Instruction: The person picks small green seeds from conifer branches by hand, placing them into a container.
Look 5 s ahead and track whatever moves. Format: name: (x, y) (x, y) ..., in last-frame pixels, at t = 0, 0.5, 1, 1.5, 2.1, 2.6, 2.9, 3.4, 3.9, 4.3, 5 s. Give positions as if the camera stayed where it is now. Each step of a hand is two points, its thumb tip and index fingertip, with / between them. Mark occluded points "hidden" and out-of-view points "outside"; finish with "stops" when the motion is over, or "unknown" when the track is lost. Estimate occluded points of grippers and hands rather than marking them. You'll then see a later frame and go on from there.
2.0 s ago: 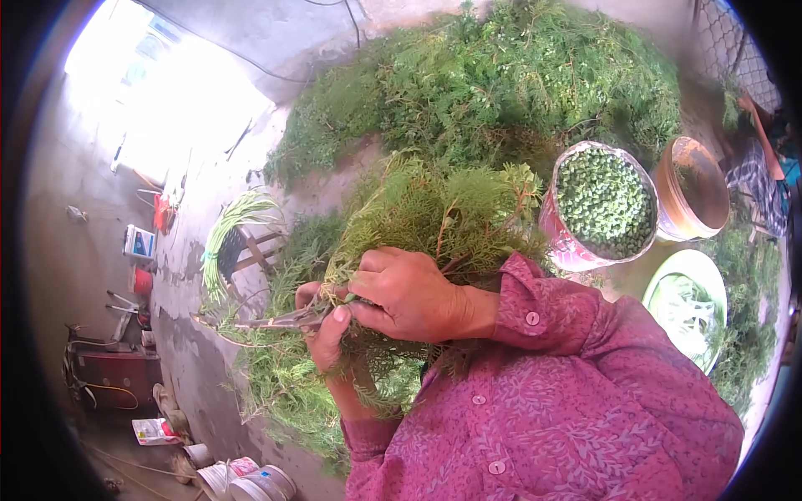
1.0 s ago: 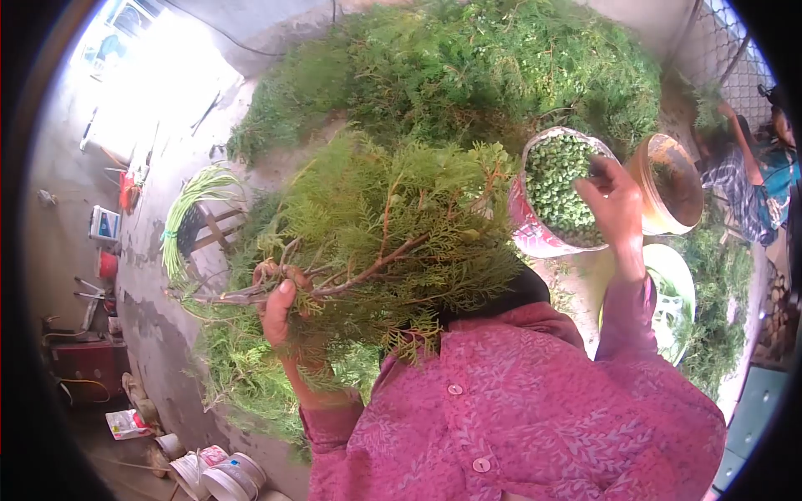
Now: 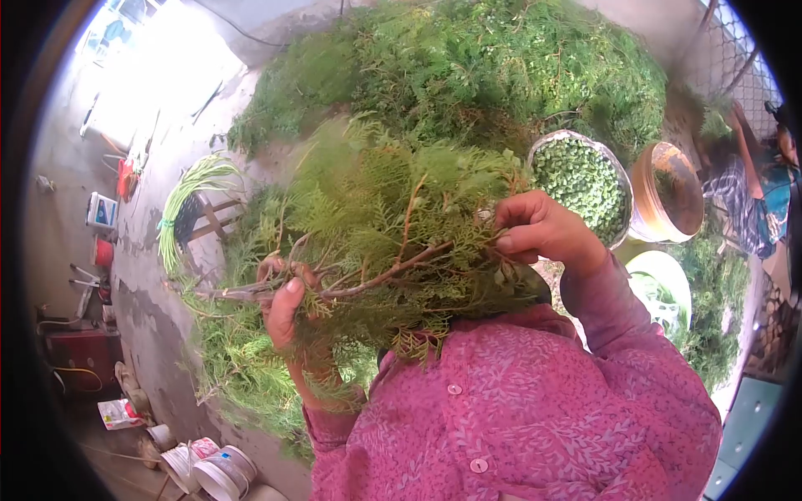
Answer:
bunch of green conifer branches: (395, 250) (388, 252) (375, 255) (372, 251) (372, 255) (376, 257) (372, 248) (370, 247) (369, 250) (368, 251) (336, 228)
left hand: (294, 282)/(288, 261) (288, 281)/(269, 265) (285, 283)/(273, 267) (286, 280)/(274, 262) (288, 286)/(270, 266) (278, 293)/(260, 271) (273, 284)/(277, 272) (267, 278)/(272, 265) (270, 279)/(283, 276) (271, 283)/(272, 273) (225, 280)/(239, 278)
right hand: (502, 240)/(506, 242) (503, 194)/(493, 202) (436, 220)/(437, 209) (444, 191)/(429, 194) (411, 216)/(407, 215) (554, 137)/(550, 130) (609, 174)/(610, 163) (507, 244)/(511, 228) (483, 251)/(506, 233) (480, 248)/(487, 215) (594, 184)/(598, 164)

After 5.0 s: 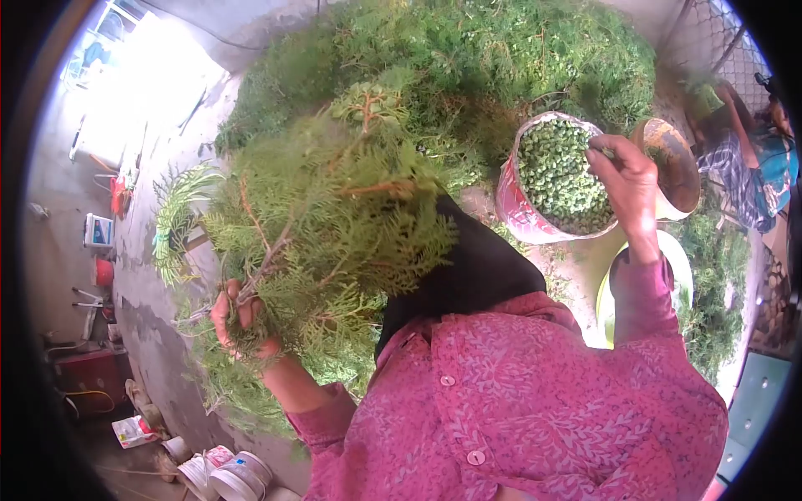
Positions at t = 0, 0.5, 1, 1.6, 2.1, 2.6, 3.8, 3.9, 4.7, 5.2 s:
bunch of green conifer branches: (320, 232) (294, 217) (275, 231) (267, 246) (273, 237) (280, 235) (277, 214) (278, 216) (292, 218) (295, 252)
left hand: (215, 293)/(228, 290) (195, 307)/(206, 304) (191, 319)/(200, 314) (184, 332)/(190, 328) (178, 320)/(191, 313) (185, 326)/(196, 317) (176, 314)/(187, 310) (175, 312)/(188, 306) (183, 301)/(197, 294) (170, 321)/(183, 305)
right hand: (582, 167)/(585, 146) (470, 155)/(459, 132) (380, 206)/(383, 172) (472, 140)/(471, 137) (383, 215)/(381, 185) (392, 210)/(389, 189) (413, 186)/(399, 184) (407, 175)/(388, 165) (382, 196)/(383, 151) (436, 233)/(427, 216)

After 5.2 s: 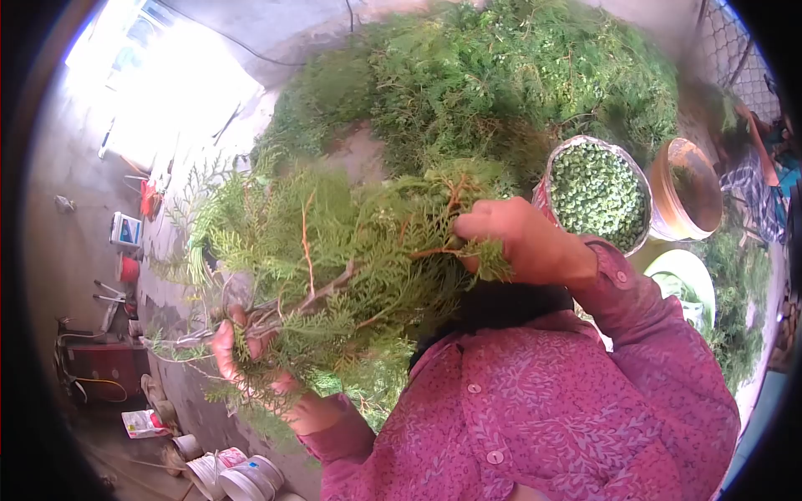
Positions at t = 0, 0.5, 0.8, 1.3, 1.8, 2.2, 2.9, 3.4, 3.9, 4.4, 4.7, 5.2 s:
bunch of green conifer branches: (345, 266) (248, 253) (292, 262) (308, 250) (301, 260) (299, 251) (328, 258) (314, 253) (312, 260) (277, 273) (287, 268) (283, 251)
left hand: (216, 322)/(230, 308) (182, 363)/(178, 344) (196, 346)/(204, 336) (218, 339)/(224, 329) (208, 346)/(215, 337) (203, 343)/(213, 334) (229, 329)/(244, 321) (216, 349)/(226, 338) (218, 342)/(228, 328) (213, 346)/(207, 334) (217, 337)/(195, 324) (186, 335)/(205, 326)
right hand: (480, 253)/(472, 237) (599, 185)/(603, 169) (584, 182)/(586, 181) (419, 220)/(414, 212) (478, 172)/(481, 168) (417, 175)/(405, 177) (434, 164)/(432, 162) (443, 149)/(441, 152) (396, 211)/(393, 205) (573, 159)/(576, 137) (439, 230)/(425, 180) (365, 290)/(347, 235)

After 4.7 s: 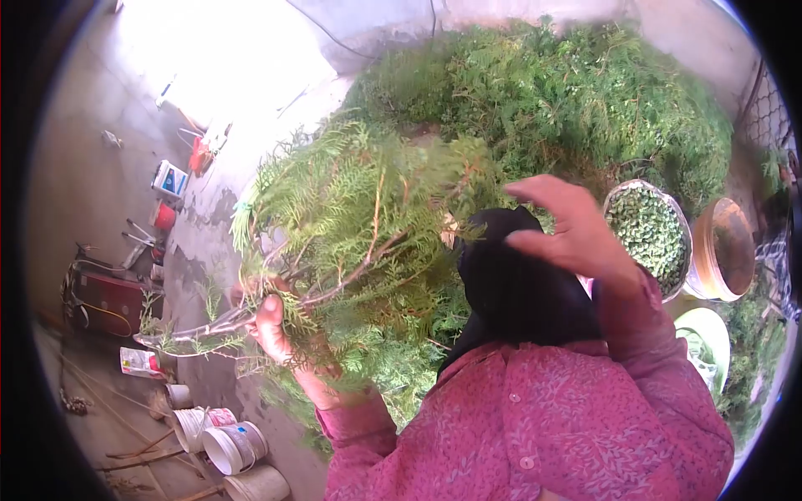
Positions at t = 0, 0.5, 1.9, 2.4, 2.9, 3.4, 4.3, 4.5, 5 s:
bunch of green conifer branches: (361, 244) (369, 226) (447, 215) (425, 202) (387, 233) (389, 240) (383, 251) (382, 247) (388, 251)
left hand: (273, 295)/(248, 278) (238, 286)/(264, 281) (324, 236)/(329, 238) (272, 254)/(289, 243) (271, 230)/(274, 220) (305, 242)/(324, 240) (295, 276)/(312, 268) (300, 270)/(316, 262) (305, 265)/(323, 263)
right hand: (520, 237)/(517, 191) (440, 280)/(433, 225) (546, 184)/(512, 163) (502, 201)/(485, 176) (418, 218)/(416, 175) (410, 203)/(394, 178) (404, 261)/(405, 253) (401, 279)/(410, 265) (405, 281)/(414, 274)

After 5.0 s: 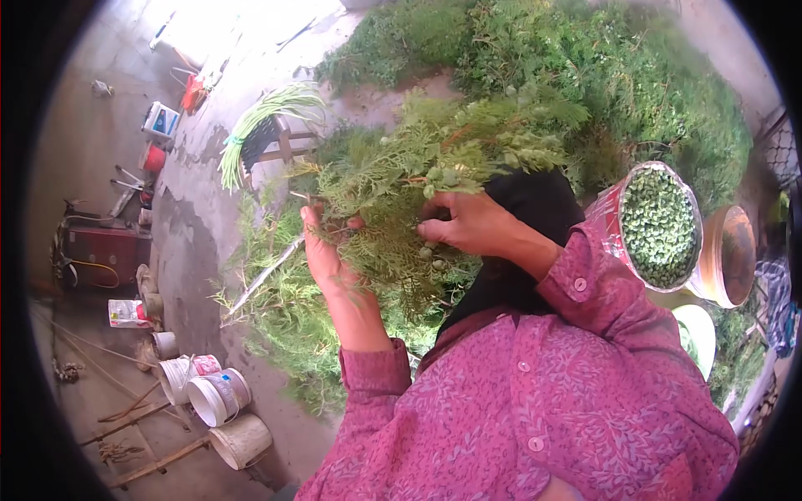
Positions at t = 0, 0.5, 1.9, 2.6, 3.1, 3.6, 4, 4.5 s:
bunch of green conifer branches: (401, 194) (374, 200) (376, 191) (375, 193) (407, 214) (397, 209) stops
left hand: (301, 206)/(321, 203) (278, 224)/(294, 218) (291, 208)/(307, 199) (286, 210)/(302, 202) (344, 202)/(349, 191) (369, 180)/(372, 168) (379, 184)/(384, 176) (383, 185)/(394, 180)
right hand: (422, 232)/(430, 224) (425, 224)/(424, 217) (425, 255)/(428, 241) (440, 204)/(427, 216) (416, 189)/(383, 169) (400, 183)/(365, 149) (403, 185)/(382, 139) (402, 184)/(385, 136)

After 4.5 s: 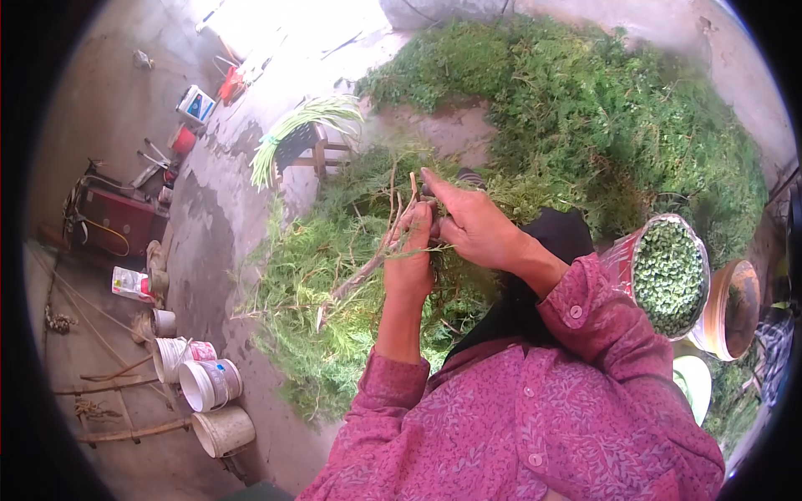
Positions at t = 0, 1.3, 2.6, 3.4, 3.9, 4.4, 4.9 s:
bunch of green conifer branches: (432, 238) (440, 243) (455, 246) (456, 257) (410, 239) (416, 226) (415, 230)
left hand: (422, 211)/(432, 207) (430, 220)/(423, 215) (464, 230)/(460, 207) (458, 231)/(455, 220) (314, 218)/(328, 210) (304, 222)/(316, 211) (306, 230)/(321, 223)
right hand: (442, 213)/(432, 167) (451, 204)/(445, 198) (493, 162)/(451, 184) (474, 221)/(463, 206) (688, 197)/(681, 186) (567, 240)/(564, 216) (466, 253)/(477, 219)

